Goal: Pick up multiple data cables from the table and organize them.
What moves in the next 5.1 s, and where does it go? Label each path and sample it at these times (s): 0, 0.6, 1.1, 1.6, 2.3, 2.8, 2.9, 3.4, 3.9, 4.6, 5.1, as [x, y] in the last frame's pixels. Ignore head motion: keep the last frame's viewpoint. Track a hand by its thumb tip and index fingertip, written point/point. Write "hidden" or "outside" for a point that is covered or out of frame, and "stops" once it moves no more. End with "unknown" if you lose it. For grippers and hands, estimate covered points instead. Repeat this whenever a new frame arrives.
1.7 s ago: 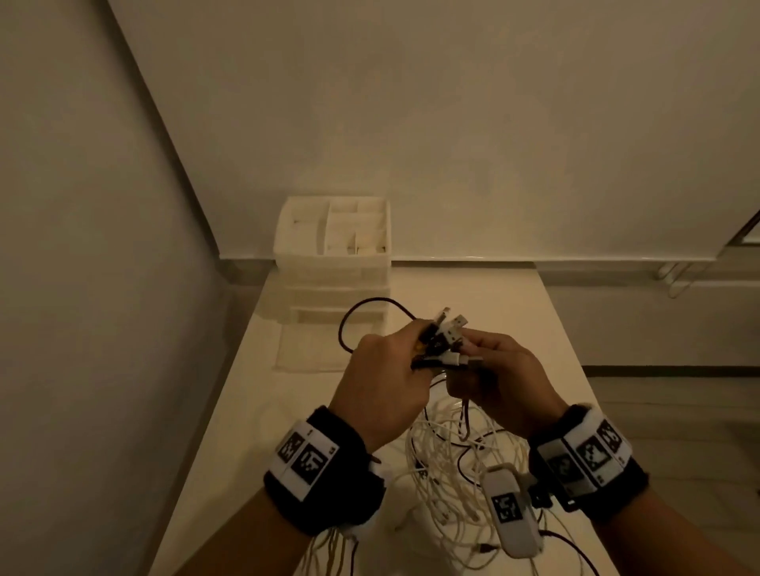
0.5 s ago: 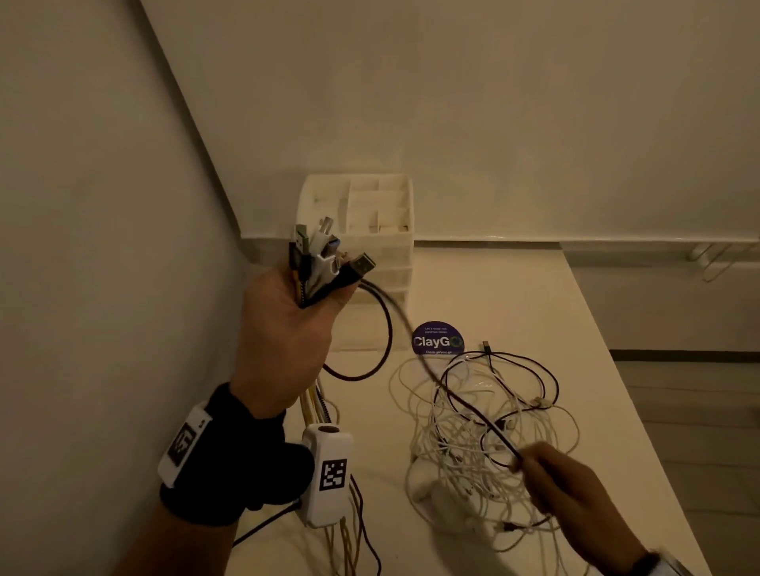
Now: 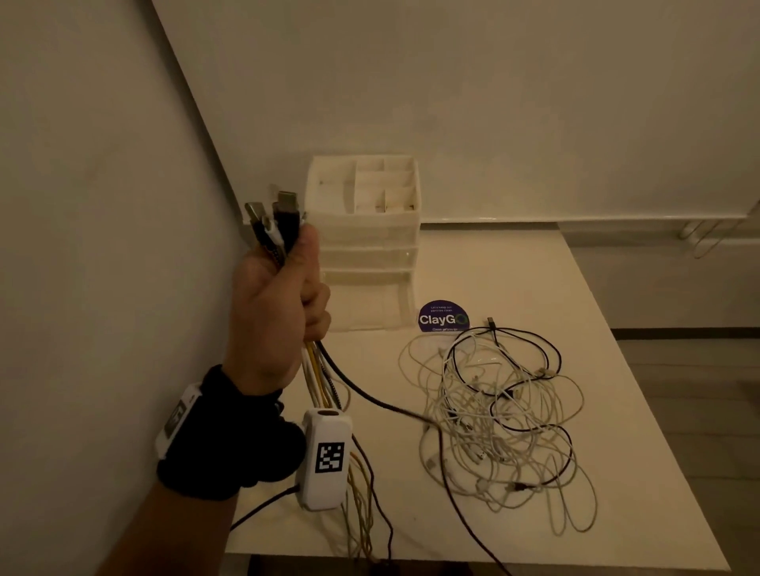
bundle of data cables: [306, 344] [400, 452] [408, 465] [387, 422] [413, 442] [457, 409] [453, 401] [474, 366] [461, 353] [420, 376] [387, 359]
thick black cable: [427, 420] [472, 502] [417, 510] [414, 458] [468, 505] [510, 462] [507, 447] [511, 411] [489, 410] [429, 435] [433, 430]
thin white cable: [493, 410] [493, 410] [493, 410] [493, 410] [493, 410] [493, 410] [558, 397] [549, 314] [493, 342] [517, 339] [491, 299]
left hand: [308, 228]/[293, 282] [443, 348]/[419, 387] [447, 380]/[434, 437] [418, 316]/[397, 368] [434, 335]/[400, 368] [458, 309]/[441, 341] [450, 302]/[443, 339] [512, 265]/[479, 304] [451, 253]/[466, 293] [504, 335]/[491, 318] [413, 255]/[410, 282]

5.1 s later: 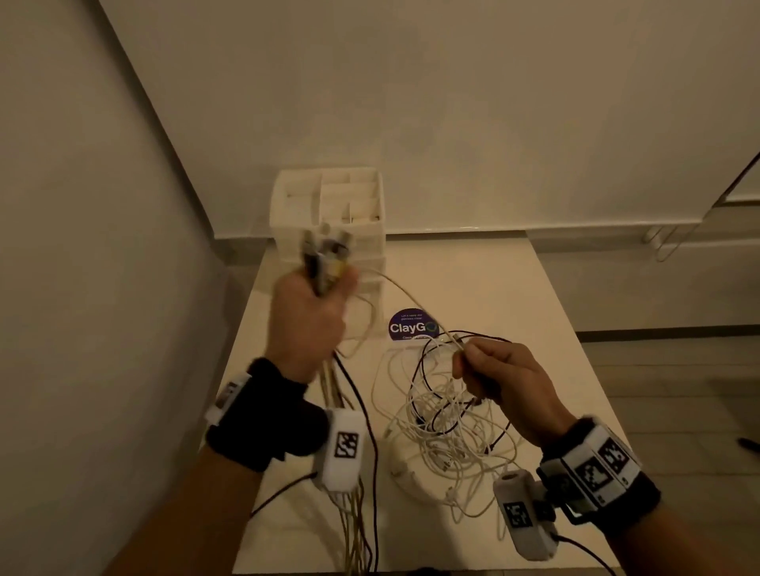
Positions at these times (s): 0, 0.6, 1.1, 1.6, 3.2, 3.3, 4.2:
bundle of data cables: [329, 371] [381, 387] [332, 358] [358, 355] [290, 399] [293, 407] [304, 432]
thick black cable: [373, 439] [384, 446] [382, 430] [377, 404] [347, 487] [348, 496] [326, 524]
thin white cable: [422, 309] [452, 338] [425, 300] [440, 250] [341, 450] [342, 480] hidden
left hand: [355, 268]/[349, 294] [442, 326]/[442, 313] [357, 244]/[358, 253] [392, 271]/[347, 214] [332, 297]/[305, 322] [339, 305]/[308, 333] [312, 309]/[292, 355]
right hand: [469, 346]/[458, 379] [463, 328]/[479, 363] [477, 345]/[476, 372] [472, 337]/[475, 357] unknown

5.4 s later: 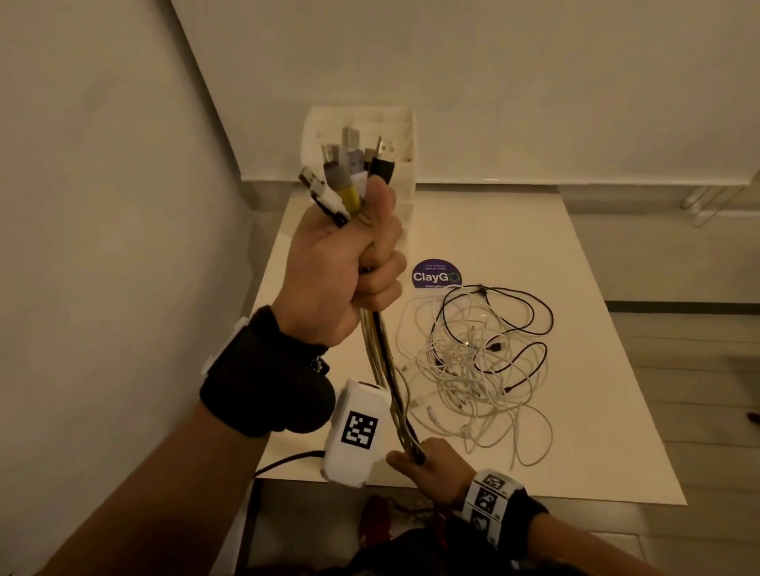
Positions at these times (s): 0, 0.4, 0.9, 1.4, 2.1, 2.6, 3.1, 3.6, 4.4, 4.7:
bundle of data cables: [374, 333] [399, 348] [407, 339] [443, 340] [370, 315] [412, 324] [364, 275] [422, 311] [384, 289] [420, 306]
thick black cable: [394, 386] [426, 425] [429, 408] [459, 390] [407, 388] hidden hidden hidden hidden hidden
white data cable: [451, 428] [472, 409] [504, 316] [467, 295] [429, 336] [484, 283] [436, 301] [493, 258] [456, 267] [493, 250]
left hand: [384, 180]/[363, 235] [410, 247]/[404, 264] [415, 224]/[395, 264] [484, 235]/[477, 277] [438, 227]/[434, 231] [469, 244]/[472, 232] [392, 161]/[384, 147] [480, 244]/[481, 244] [431, 197]/[431, 172] [464, 230]/[476, 221]
right hand: [386, 457]/[424, 471] [481, 449]/[472, 419] [519, 316]/[505, 329] [460, 293]/[450, 278] [476, 335]/[487, 359] [487, 269]/[475, 295] [486, 303]/[496, 326] [499, 254]/[485, 275] [487, 271]/[491, 292] [493, 222]/[486, 248]

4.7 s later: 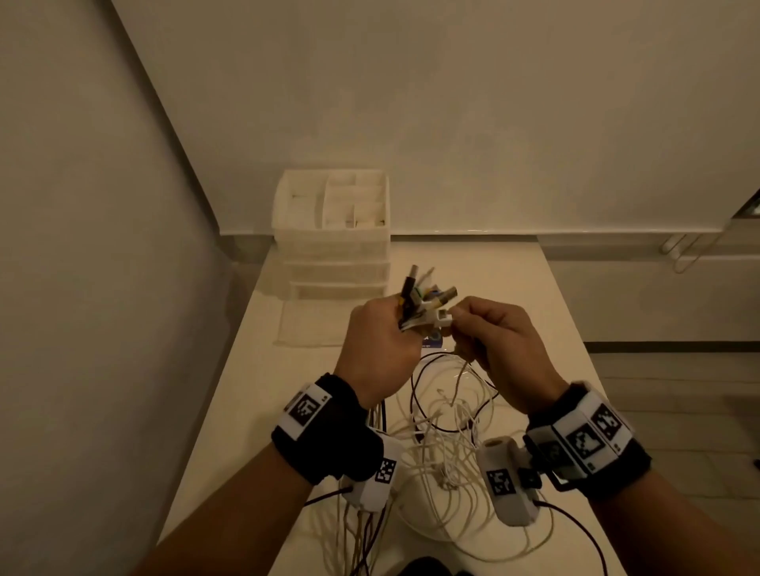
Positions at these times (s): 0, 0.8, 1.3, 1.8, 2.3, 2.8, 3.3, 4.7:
bundle of data cables: [380, 404] [315, 361] [308, 387] [300, 417] [291, 451] [308, 415] [339, 409] [406, 397]
white data cable: [457, 338] [389, 294] hidden hidden hidden hidden hidden hidden
thin black cable: [481, 486] [481, 486] [481, 486] [481, 486] [481, 486] [481, 486] [481, 486] [536, 450]
left hand: [427, 318]/[439, 308] [318, 240]/[314, 245] unknown
right hand: [454, 313]/[449, 339] [455, 346]/[444, 358] unknown

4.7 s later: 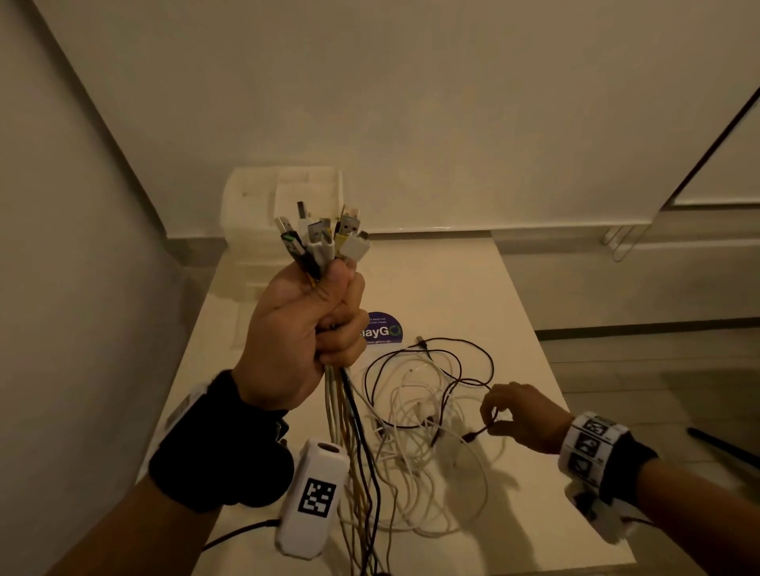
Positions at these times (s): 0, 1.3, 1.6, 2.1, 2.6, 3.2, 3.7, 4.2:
bundle of data cables: [338, 386] [271, 351] [218, 357] [299, 389] [232, 344] [299, 385] [221, 353] [311, 391]
thin black cable: [477, 430] [294, 354] [287, 351] [341, 365] [308, 263] [362, 313] [294, 279] [367, 313]
left hand: [350, 261]/[339, 291] [240, 219]/[249, 262] [273, 241]/[251, 267] [373, 310]/[377, 302] [252, 219]/[242, 235] [372, 300]/[375, 296] [228, 220]/[233, 240] [378, 304]/[381, 299]
right hand: [486, 428]/[484, 425] [356, 368]/[346, 383] [382, 349]/[394, 382] [381, 302]/[387, 335] [397, 362]/[412, 400] [389, 316]/[387, 353] [402, 342]/[407, 375] [397, 312]/[387, 346]

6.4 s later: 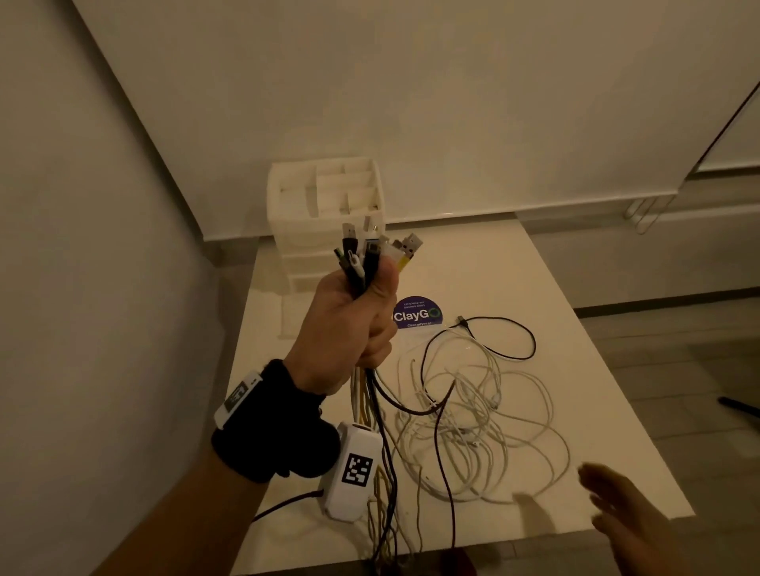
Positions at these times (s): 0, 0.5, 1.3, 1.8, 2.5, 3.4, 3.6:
bundle of data cables: hidden [373, 418] [376, 388] [400, 381] [432, 339] [433, 340] [402, 337]
thin black cable: hidden [389, 503] [404, 448] [459, 438] [484, 352] hidden hidden
thin black cable: [493, 317] [493, 317] [493, 317] [493, 317] [490, 327] [462, 294] [447, 340]

